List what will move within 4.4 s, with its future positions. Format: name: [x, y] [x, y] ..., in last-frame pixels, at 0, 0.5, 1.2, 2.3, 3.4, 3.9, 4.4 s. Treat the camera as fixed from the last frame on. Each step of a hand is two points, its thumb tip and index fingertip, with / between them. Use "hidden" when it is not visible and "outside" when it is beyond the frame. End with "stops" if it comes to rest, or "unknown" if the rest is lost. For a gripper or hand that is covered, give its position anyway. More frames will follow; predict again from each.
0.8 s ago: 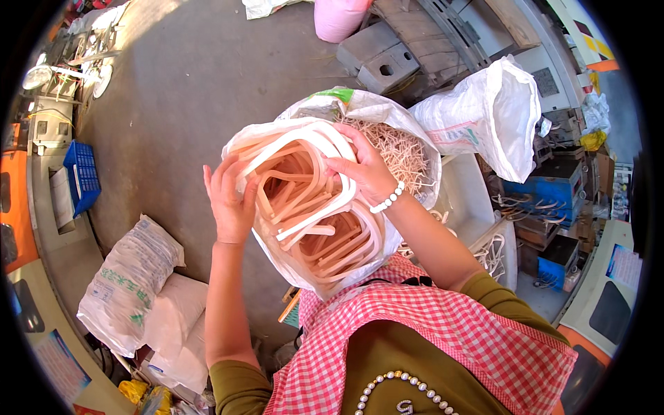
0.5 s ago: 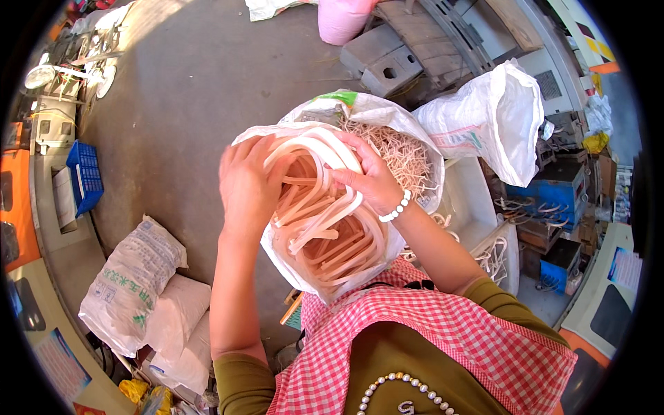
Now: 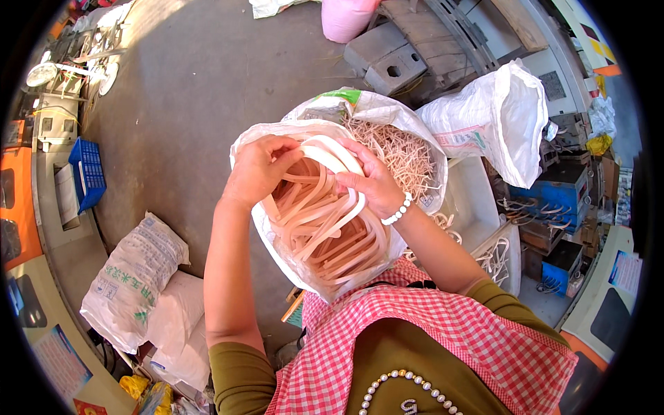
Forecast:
white woven sack of pink plastic handles: [317, 215] [317, 215] [304, 236] [297, 211] [80, 274] [83, 279] [86, 273]
bunch of pale pink plastic handles: [324, 187] [318, 160] [321, 166] hidden hidden hidden hidden
left hand: [299, 153]/[294, 146] [258, 201]/[239, 195] [257, 243]/[257, 243] [271, 242]/[277, 240] [103, 282]/[108, 278] [111, 288]/[117, 291] [96, 236]/[101, 238]
right hand: [340, 175]/[337, 142] [358, 147]/[367, 129] [352, 177]/[355, 149] [389, 164]/[384, 160] [102, 219]/[105, 213] [104, 242]/[110, 235] [97, 239]/[102, 236]

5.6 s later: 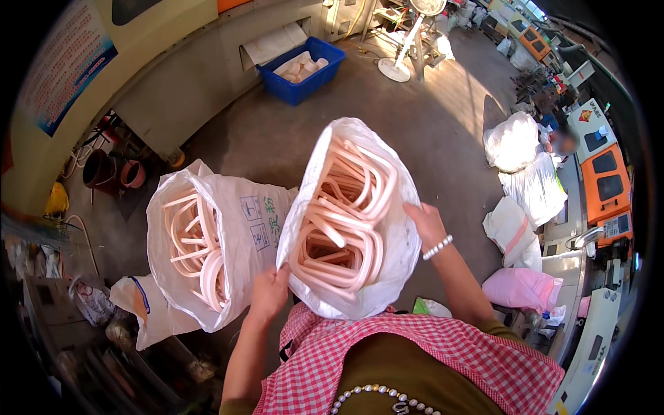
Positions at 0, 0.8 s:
white woven sack of pink plastic handles: [349, 220] [316, 223]
left hand: [283, 266]/[287, 281] [246, 254]/[254, 266]
right hand: [403, 203]/[397, 208] [363, 212]/[359, 218]

